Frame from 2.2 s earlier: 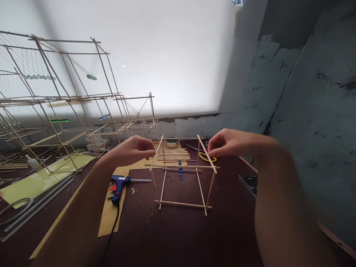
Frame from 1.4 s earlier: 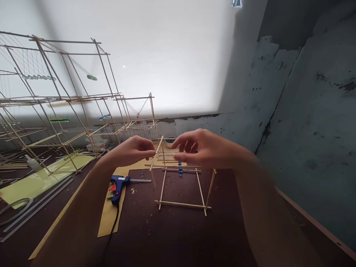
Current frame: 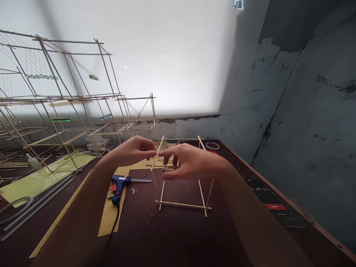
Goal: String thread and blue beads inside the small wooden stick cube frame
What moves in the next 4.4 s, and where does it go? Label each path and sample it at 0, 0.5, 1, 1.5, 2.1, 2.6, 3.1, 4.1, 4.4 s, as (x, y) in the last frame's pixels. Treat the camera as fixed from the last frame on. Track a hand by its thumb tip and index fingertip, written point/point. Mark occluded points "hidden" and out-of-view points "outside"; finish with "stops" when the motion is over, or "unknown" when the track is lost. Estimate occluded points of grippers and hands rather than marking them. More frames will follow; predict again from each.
blue hot glue gun: (118, 187) (118, 187) (118, 187) (118, 187) (118, 187) (118, 187) (118, 187) (113, 176) (113, 172)
right hand: (163, 180)/(157, 159) (161, 178)/(157, 163) (162, 176)/(158, 163) (161, 177)/(155, 156) (164, 170)/(154, 156) (164, 170)/(153, 158) (165, 170)/(154, 158) stops

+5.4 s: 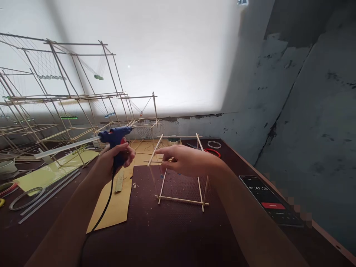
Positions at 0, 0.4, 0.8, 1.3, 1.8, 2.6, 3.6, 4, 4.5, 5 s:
blue hot glue gun: (115, 138) (125, 141) (126, 144) (124, 147) (123, 151) (125, 152) stops
thin thread with a blue bead: (162, 177) (156, 177) (154, 176) (159, 175) (155, 176) stops
left hand: (130, 144)/(128, 146) (137, 150)/(137, 150) (138, 153)/(139, 149) (125, 145)/(131, 158) (135, 156)/(127, 166) (136, 156)/(130, 167) (140, 158)/(131, 167) stops

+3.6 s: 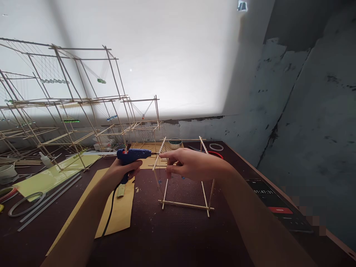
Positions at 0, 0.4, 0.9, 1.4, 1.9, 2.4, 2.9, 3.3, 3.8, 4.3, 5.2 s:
blue hot glue gun: (130, 156) (130, 156) (130, 156) (130, 156) (130, 156) (130, 156) (130, 157) (130, 157) (121, 156) (132, 174) (128, 191)
left hand: (143, 162)/(135, 171) (142, 162)/(134, 171) (142, 162)/(132, 173) (143, 162)/(133, 173) (143, 163)/(132, 172) (143, 162)/(132, 173) (143, 163)/(132, 172) (142, 164)/(131, 173) (124, 158)/(124, 164) (133, 178)/(130, 180) (154, 151)/(157, 151)

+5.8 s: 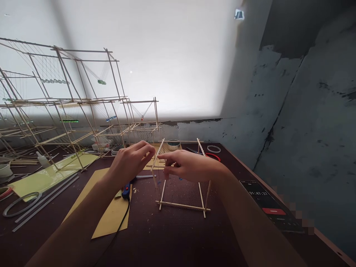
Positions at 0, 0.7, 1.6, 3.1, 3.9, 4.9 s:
thin thread with a blue bead: (158, 183) (158, 183) (160, 184) hidden (169, 175) (181, 177)
left hand: (153, 152)/(152, 155) (149, 158)/(152, 159) (157, 162)/(156, 160) (166, 183)/(166, 181) (167, 178)/(167, 176) (172, 177)/(173, 178)
right hand: (168, 171)/(154, 157) (168, 171)/(154, 156) (167, 171)/(153, 162) (166, 166)/(160, 156) (177, 165)/(175, 163) (200, 154)/(197, 152)

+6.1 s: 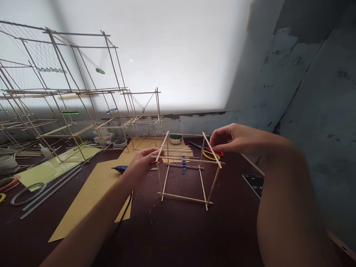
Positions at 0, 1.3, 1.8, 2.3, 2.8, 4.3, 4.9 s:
left hand: (161, 152)/(164, 153) (161, 151)/(163, 154) (162, 151)/(163, 154) (162, 151)/(163, 154) (163, 152)/(163, 153) (220, 159)/(219, 156) (187, 138)/(182, 145)
right hand: (214, 151)/(214, 151) (217, 151)/(216, 152) (218, 151)/(214, 152) (217, 152)/(215, 152) (217, 152)/(215, 151) (216, 150)/(216, 149) (189, 131)/(191, 129)

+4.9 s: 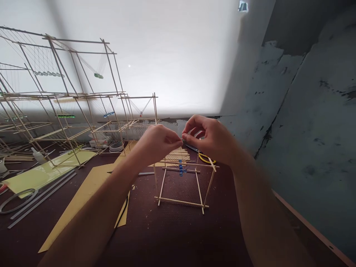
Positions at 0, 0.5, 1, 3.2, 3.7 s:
blue hot glue gun: (120, 174) (120, 174) (126, 179) hidden (292, 169)
thin thread with a blue bead: (181, 173) (159, 180) (152, 178) (160, 183) (171, 181)
left hand: (183, 143)/(178, 149) (163, 143)/(162, 149) (161, 144)/(159, 151) (162, 146)/(157, 149) (172, 148)/(167, 153)
right hand: (185, 135)/(187, 134) (121, 217)/(130, 228) (116, 202)/(119, 186) unknown

